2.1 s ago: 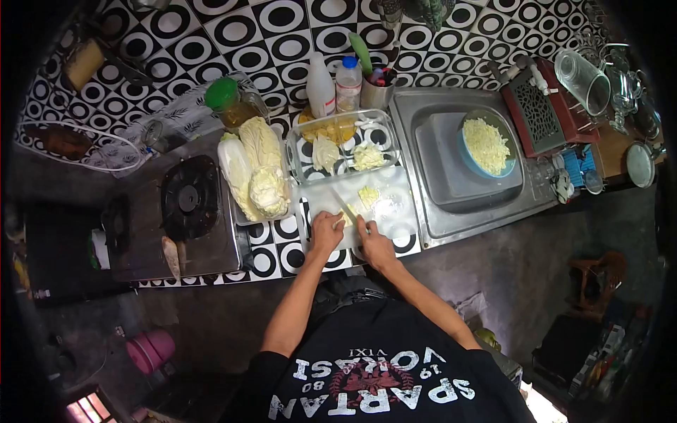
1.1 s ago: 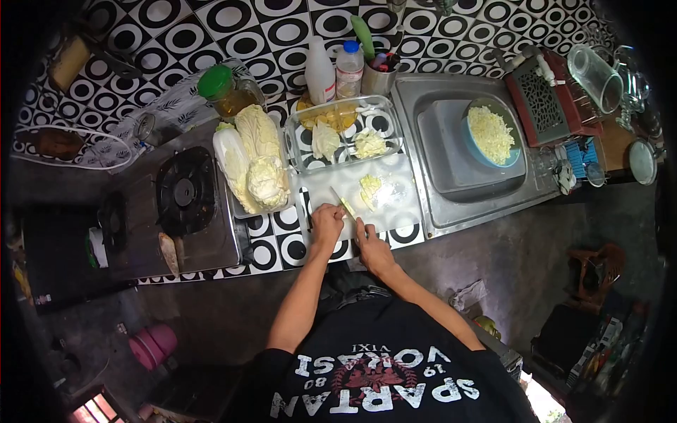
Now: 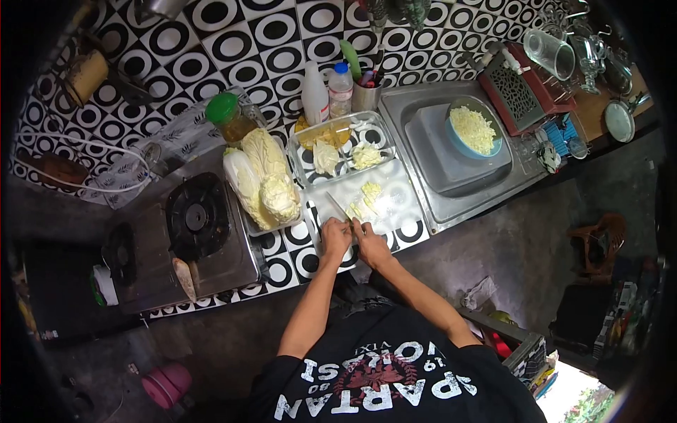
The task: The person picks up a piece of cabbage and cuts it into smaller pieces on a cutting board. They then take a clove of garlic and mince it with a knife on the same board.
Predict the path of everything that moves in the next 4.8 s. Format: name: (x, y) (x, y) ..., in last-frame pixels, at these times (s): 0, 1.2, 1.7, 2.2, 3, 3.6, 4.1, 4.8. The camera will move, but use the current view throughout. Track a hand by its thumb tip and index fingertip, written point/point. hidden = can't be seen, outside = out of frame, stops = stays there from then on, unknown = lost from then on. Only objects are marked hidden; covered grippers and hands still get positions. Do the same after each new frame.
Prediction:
kitchen knife with blue handle: (344, 215) (450, 186) (449, 175) (456, 173) (448, 175) (445, 169) (417, 193) (403, 211)
handful of chopped cabbage: (364, 201) (382, 181) (375, 189) (368, 145) (371, 153) hidden hidden hidden
left hand: (349, 226)/(346, 226) (393, 186)/(374, 180) (382, 189)/(376, 187) (374, 146)/(359, 148) (359, 141)/(351, 136) (329, 161)/(317, 165) (332, 160)/(312, 160) (325, 157)/(315, 155)
right hand: (362, 247)/(357, 218) (459, 205)/(456, 185) (459, 194)/(454, 176) (464, 190)/(461, 172) (458, 192)/(455, 176) (451, 194)/(449, 178) (430, 214)/(426, 201) (409, 241)/(414, 219)

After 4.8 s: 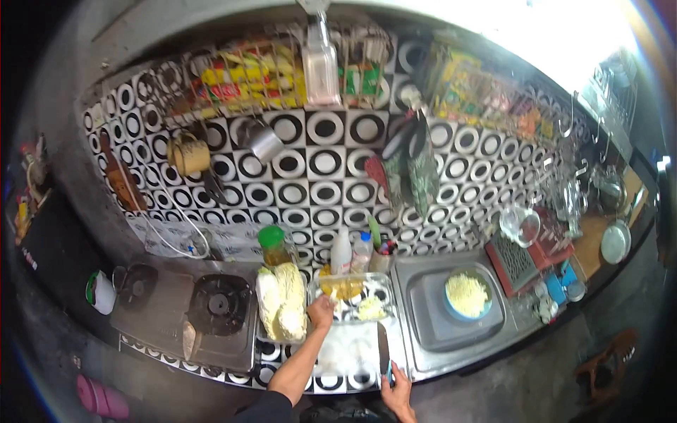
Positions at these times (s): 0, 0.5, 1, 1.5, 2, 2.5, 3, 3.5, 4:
kitchen knife with blue handle: (385, 354) (387, 357) (391, 343) (382, 354) (376, 356) (379, 352) (364, 355) (357, 351) (368, 347)
white cabbage stalk strip: hidden (332, 312) (344, 312) (355, 349) stops
left hand: (336, 302)/(329, 298) (334, 310)/(329, 307) (347, 314)/(342, 311) (355, 354)/(350, 347) (353, 356)/(353, 349) (355, 353)/(355, 350) (354, 352)/(352, 349) (350, 354)/(350, 351) (353, 350)/(353, 344)
right hand: (384, 377)/(393, 362) (385, 381)/(395, 365) (394, 364)/(398, 349) (390, 374)/(391, 358) (385, 378)/(386, 360) (387, 374)/(388, 358) (376, 378)/(373, 359) (371, 380)/(368, 357) (378, 374)/(378, 353)

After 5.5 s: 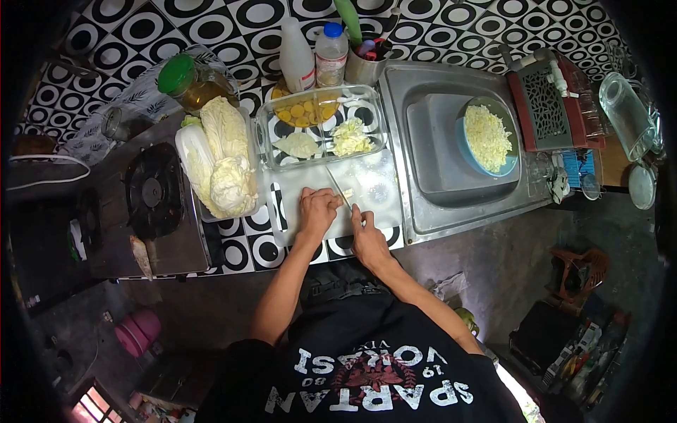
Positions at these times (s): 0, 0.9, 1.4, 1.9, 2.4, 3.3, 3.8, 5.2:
kitchen knife with blue handle: (343, 195) (337, 198) (327, 198) (343, 200) (339, 218) (361, 221) (377, 215) (361, 214)
white cabbage stalk strip: (342, 197) (328, 206) (332, 202) (338, 210) (323, 214) (326, 210) (352, 199) (354, 217)
left hand: (338, 201)/(337, 199) (326, 212)/(325, 203) (324, 210)/(323, 208) (318, 226)/(336, 219) (316, 214)/(314, 206) (329, 213)/(324, 206) (353, 161)/(350, 156) (353, 211)/(348, 213)
right hand: (358, 241)/(356, 207) (357, 243)/(353, 207) (343, 239)/(339, 209) (362, 243)/(355, 210) (362, 256)/(353, 227) (378, 258)/(375, 232) (390, 248)/(390, 226) (373, 251)/(373, 224)

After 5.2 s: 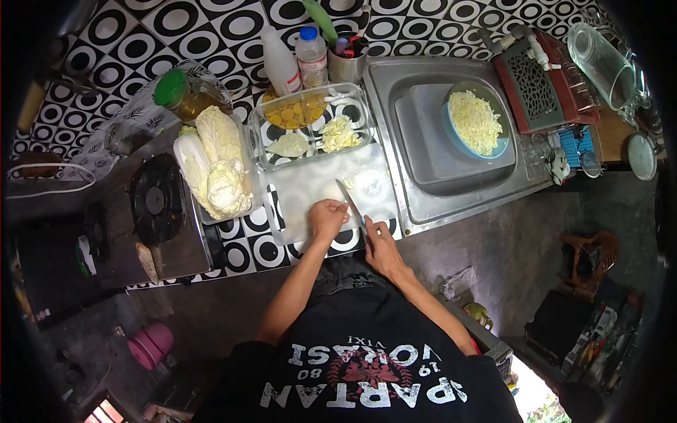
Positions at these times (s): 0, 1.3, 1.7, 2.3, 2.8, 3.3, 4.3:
kitchen knife with blue handle: (354, 207) (394, 194) (399, 192) (396, 197) (399, 208) (397, 215) (379, 214)
white cabbage stalk strip: (347, 210) (346, 166) hidden hidden hidden hidden hidden
pale cabbage leaf: (289, 145) (289, 145) (289, 145) (285, 130) (283, 132) (299, 143) (353, 193)
left hand: (347, 205)/(343, 208) (349, 174)/(344, 163) (321, 128)/(316, 121) (283, 135)/(279, 123) (286, 133)/(273, 113) (305, 139)/(294, 128) (347, 207)/(346, 197)
right hand: (370, 243)/(367, 216) (399, 227)/(403, 207) (402, 227)/(406, 206) (400, 229)/(405, 209) (404, 238)/(409, 217) (402, 248)/(407, 228) (382, 248)/(386, 229)

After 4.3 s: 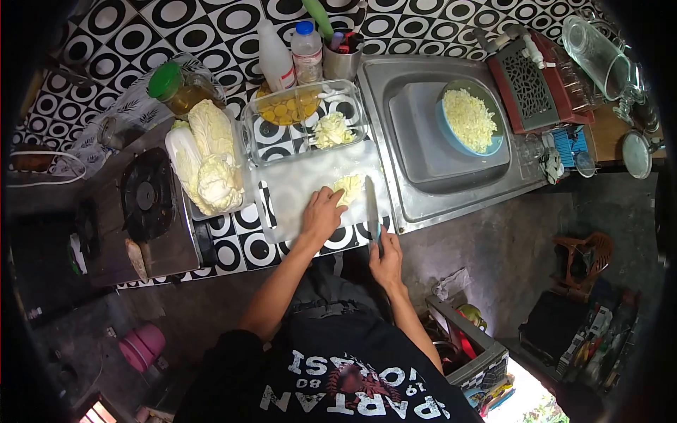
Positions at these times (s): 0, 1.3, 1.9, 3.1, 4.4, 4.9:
kitchen knife with blue handle: (372, 211) (381, 189) (351, 197) (354, 209) (309, 229) (376, 200)
pale cabbage leaf: (346, 189) (260, 239) (255, 215) (287, 235) stops
left hand: (340, 204)/(339, 194) (253, 247)/(251, 244) (258, 229)/(256, 225) (283, 247)/(281, 244) (282, 245)/(280, 242) (276, 240)/(273, 236)
right hand: (375, 246)/(380, 227) (373, 223)/(379, 199) (360, 233)/(359, 209) (360, 245)/(360, 221) (332, 263)/(324, 240) (379, 237)/(382, 214)

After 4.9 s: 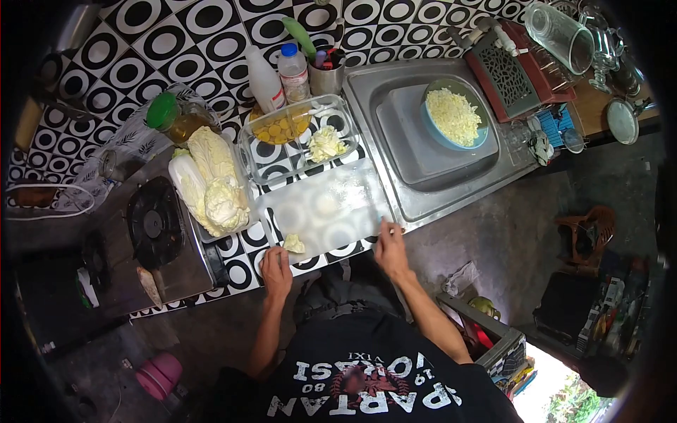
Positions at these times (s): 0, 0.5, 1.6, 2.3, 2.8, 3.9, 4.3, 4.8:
kitchen knife with blue handle: (374, 205) (363, 204) (356, 210) (356, 225) (351, 215) stops
pale cabbage leaf: (293, 244) (281, 225) (292, 233) (334, 220) stops
left hand: (284, 253)/(281, 250) (277, 235)/(275, 232) (302, 233)/(300, 230) (330, 233)/(327, 224) (343, 222)/(340, 216) (333, 234)/(343, 223) (334, 231)/(343, 219) (341, 229)/(342, 218)
right hand: (382, 239)/(382, 217) (376, 235)/(378, 213) (370, 244)/(370, 225) (368, 257)/(370, 240) (366, 255)/(366, 226) (372, 260)/(366, 226) (365, 266)/(362, 229) (367, 260)/(363, 225)

